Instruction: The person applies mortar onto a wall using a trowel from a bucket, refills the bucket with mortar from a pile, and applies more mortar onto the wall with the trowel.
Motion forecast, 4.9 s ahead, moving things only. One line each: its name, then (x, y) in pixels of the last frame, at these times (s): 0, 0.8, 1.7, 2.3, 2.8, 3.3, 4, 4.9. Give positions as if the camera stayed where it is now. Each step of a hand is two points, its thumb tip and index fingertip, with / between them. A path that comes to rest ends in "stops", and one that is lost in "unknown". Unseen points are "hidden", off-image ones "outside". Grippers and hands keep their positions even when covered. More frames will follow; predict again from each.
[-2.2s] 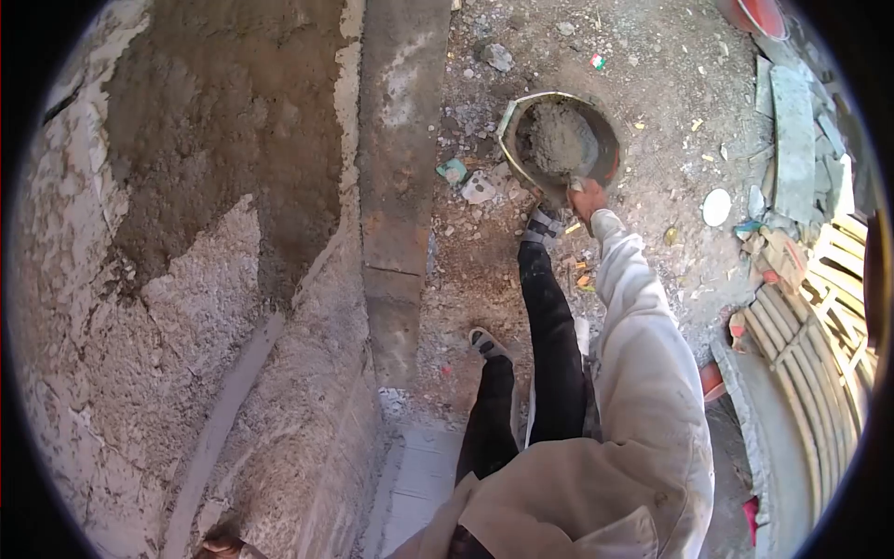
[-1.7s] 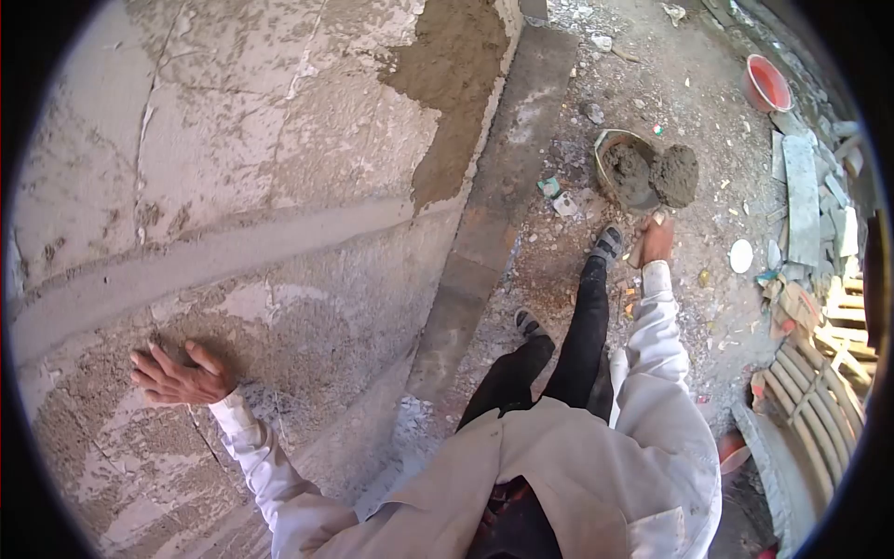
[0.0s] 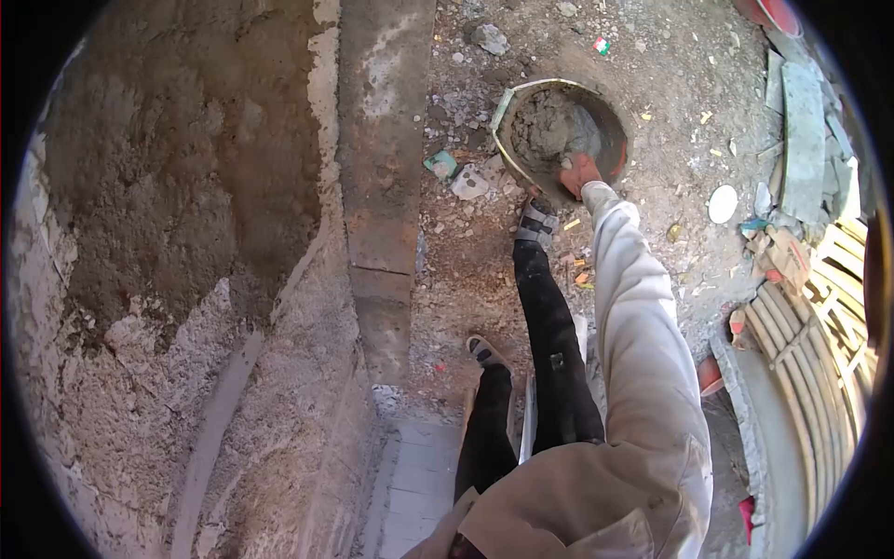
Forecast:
trowel with wooden handle: (571, 145) (555, 458) (610, 179) (571, 151) (574, 184) (508, 556) (329, 448) (597, 125)
left hand: outside outside outside (206, 550)/outside outside outside (392, 503)/(388, 495) (440, 478)/(440, 472)
right hand: (559, 172)/(565, 160) (482, 457)/(514, 441) (613, 226)/(620, 216) (561, 171)/(566, 166) (575, 225)/(582, 205) (445, 539)/(467, 533) (346, 472)/(347, 454) (604, 145)/(609, 153)

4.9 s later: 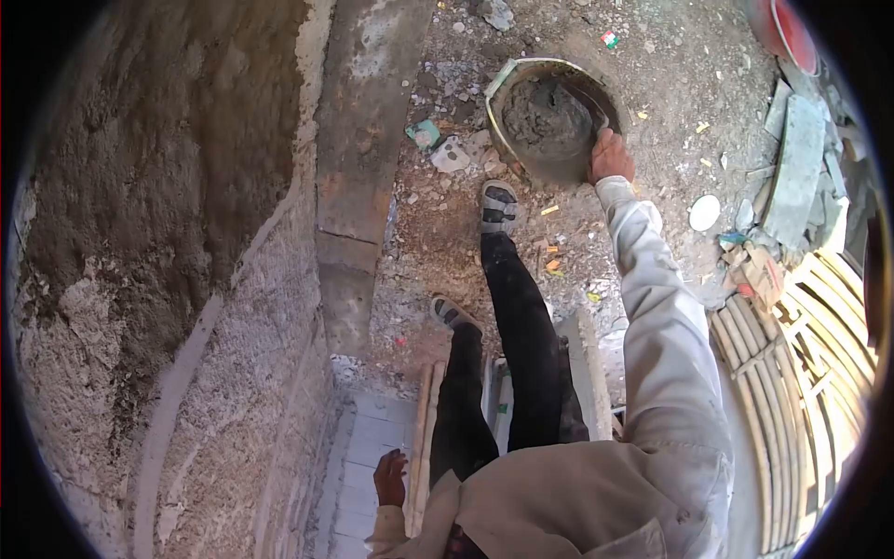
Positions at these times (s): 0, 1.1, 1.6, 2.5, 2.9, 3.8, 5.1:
trowel with wooden handle: (594, 115) (587, 448) (146, 537) (588, 114) (560, 130) outside (589, 114)
left hand: (399, 459)/(399, 452) (347, 470)/(345, 462) (358, 477)/(356, 472) (403, 456)/(403, 448) (399, 451)/(398, 442) (338, 468)/(334, 461) (379, 382)/(376, 364)
right hand: (598, 135)/(602, 144) (502, 443)/(522, 432) (195, 539)/(180, 537) (588, 136)/(592, 135) (550, 153)/(556, 146) outside (590, 144)/(594, 141)

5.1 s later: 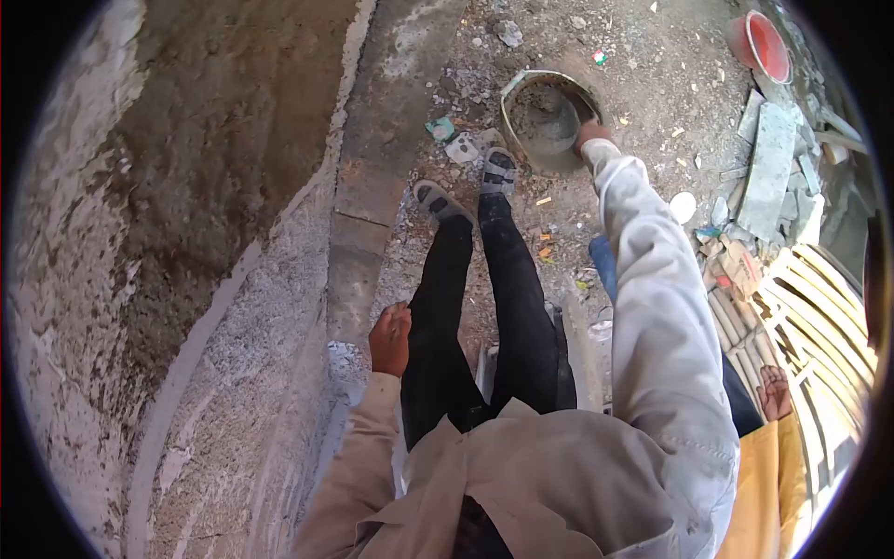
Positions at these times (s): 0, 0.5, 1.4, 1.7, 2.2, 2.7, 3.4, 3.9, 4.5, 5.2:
trowel with wooden handle: (578, 115) (582, 123) (424, 297) (407, 426) (372, 502) (330, 544) (99, 437) (333, 478) (342, 512) hidden
mortar bucket with pale handle: (550, 122) (548, 117) (415, 314) (357, 524) (333, 534) (314, 525) (308, 500) (318, 543) (305, 550) (295, 520)
left hand: (408, 315)/(404, 303) (525, 142)/(502, 135) (373, 340)/(357, 332) (330, 494)/(312, 490) (329, 517)/(313, 516) (316, 511)/(292, 504) (316, 505)/(299, 502) (315, 523)/(294, 522) (304, 530)/(292, 531) (303, 516)/(287, 516)
right hand: (579, 138)/(582, 136) (576, 148)/(586, 144) (459, 332)/(456, 317) (439, 443)/(443, 424) (410, 515)/(404, 511) (380, 553)/(362, 545) (169, 470)/(149, 445) (376, 494)/(367, 475) (384, 528)/(371, 519) (144, 509)/(142, 507)

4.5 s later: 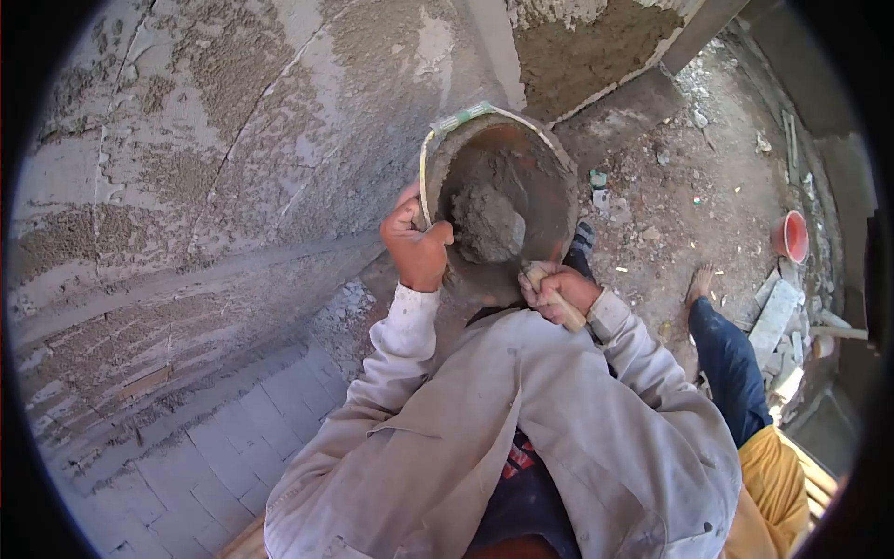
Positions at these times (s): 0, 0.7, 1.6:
trowel with wooden handle: (508, 249) (745, 83) (536, 207)
mortar bucket with pale handle: (499, 200) (536, 168) (540, 186)
left hand: (442, 229)/(440, 206) (483, 203)/(469, 185) (479, 216)/(473, 197)
right hand: (543, 297)/(528, 283) (706, 61)/(715, 67) (578, 233)/(577, 214)

